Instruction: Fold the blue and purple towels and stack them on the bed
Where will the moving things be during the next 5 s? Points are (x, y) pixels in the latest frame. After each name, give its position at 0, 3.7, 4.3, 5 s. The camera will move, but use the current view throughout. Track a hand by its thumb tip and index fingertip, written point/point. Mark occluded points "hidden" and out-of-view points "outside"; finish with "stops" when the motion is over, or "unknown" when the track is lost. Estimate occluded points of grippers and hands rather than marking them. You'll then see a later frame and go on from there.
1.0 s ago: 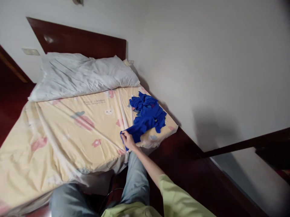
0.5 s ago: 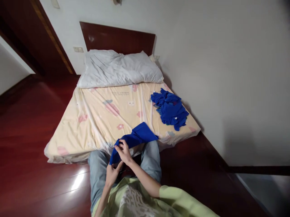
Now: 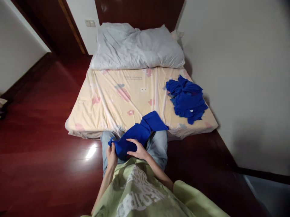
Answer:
blue towel: (137, 134) (95, 148) (124, 124) (125, 123)
right hand: (128, 153)/(127, 140) (158, 124)/(157, 122) (180, 116)/(176, 116) (189, 112)/(187, 112)

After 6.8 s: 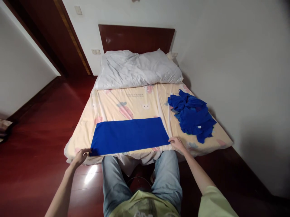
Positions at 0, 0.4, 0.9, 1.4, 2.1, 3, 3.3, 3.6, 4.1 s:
left hand: (88, 154)/(91, 154) (96, 132)/(97, 132) (100, 121)/(99, 122) (101, 119)/(99, 118) (107, 125)/(104, 122) (101, 144)/(94, 140) (118, 165)/(117, 159) (128, 171)/(128, 170) (134, 149)/(134, 147)
right hand: (171, 142)/(168, 141) (161, 123)/(159, 121) (160, 117)/(159, 117) (159, 115)/(160, 113) (152, 121)/(154, 117) (162, 132)/(164, 128) (152, 154)/(152, 147) (137, 179)/(133, 177) (147, 174)/(144, 173)

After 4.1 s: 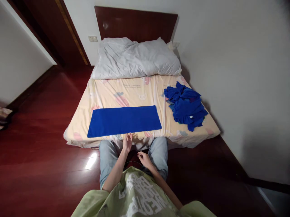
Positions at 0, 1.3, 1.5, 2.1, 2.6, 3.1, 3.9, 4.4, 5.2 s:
blue towel: (125, 121) (126, 121) (126, 121) (124, 115) (118, 103) (115, 98) (131, 128) (127, 124) (126, 117)
left hand: (128, 135)/(128, 133) (127, 133)/(128, 131) (128, 132)/(128, 130) (122, 130)/(122, 130) (86, 94)/(87, 97) (76, 76)/(76, 79) (96, 117)/(94, 114) (103, 98)/(101, 94) (113, 131)/(110, 128)
right hand: (139, 155)/(136, 155) (125, 108)/(125, 106) (125, 107)/(125, 108) (129, 97)/(128, 97) (140, 75)/(141, 77) (144, 69)/(146, 72) (169, 118)/(169, 115) (154, 96)/(156, 97) (140, 126)/(142, 127)

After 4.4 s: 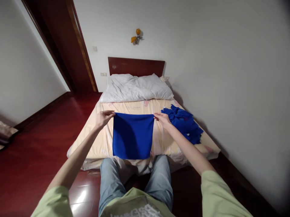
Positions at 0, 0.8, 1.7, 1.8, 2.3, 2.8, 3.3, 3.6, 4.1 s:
left hand: (116, 114)/(114, 112) (117, 147)/(114, 145) (115, 150)/(116, 148) (117, 148)/(118, 145) (121, 146)/(122, 139) (122, 146)/(122, 139) (122, 150)/(122, 144) (118, 154)/(120, 148) (117, 153)/(120, 150)
right hand: (153, 114)/(155, 114) (142, 142)/(144, 144) (145, 146)/(145, 144) (144, 144)/(144, 141) (133, 130)/(134, 127) (136, 128)/(136, 124) (145, 148)/(142, 144) (147, 149)/(142, 145) (148, 150)/(143, 147)

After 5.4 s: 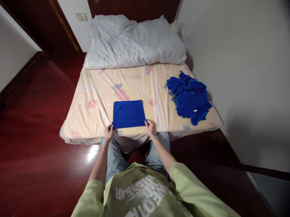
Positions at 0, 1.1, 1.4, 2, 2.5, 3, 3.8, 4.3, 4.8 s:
left hand: (113, 125)/(114, 126) (114, 125)/(114, 127) (113, 125)/(113, 126) (114, 127)/(116, 125) (115, 131)/(116, 124) (114, 126)/(114, 125) (113, 125)/(113, 126) (114, 127)/(114, 126) (116, 128)/(116, 126)
right hand: (146, 121)/(145, 123) (145, 121)/(145, 122) (146, 121)/(147, 122) (146, 123)/(143, 121) (146, 128)/(143, 122) (147, 123)/(145, 121) stops

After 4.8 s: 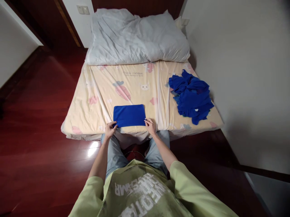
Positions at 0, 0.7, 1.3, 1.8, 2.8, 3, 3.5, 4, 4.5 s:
blue towel: (130, 115) (130, 115) (129, 118) (129, 118) (130, 117) (129, 120) (130, 120) (129, 120) (112, 114)
left hand: (117, 125)/(117, 123) (115, 123)/(115, 123) (114, 122)/(114, 122) (114, 123)/(113, 121) (115, 125)/(115, 122) (113, 122)/(113, 122) (114, 118)/(113, 118) (118, 124)/(119, 120) (100, 127)/(104, 123)
right hand: (146, 122)/(143, 121) (146, 121)/(145, 121) (146, 120)/(145, 121) (145, 121)/(145, 120) (146, 122)/(144, 120) (146, 120)/(145, 121) (145, 119)/(145, 121) (141, 123)/(138, 120) (124, 106)/(121, 105)

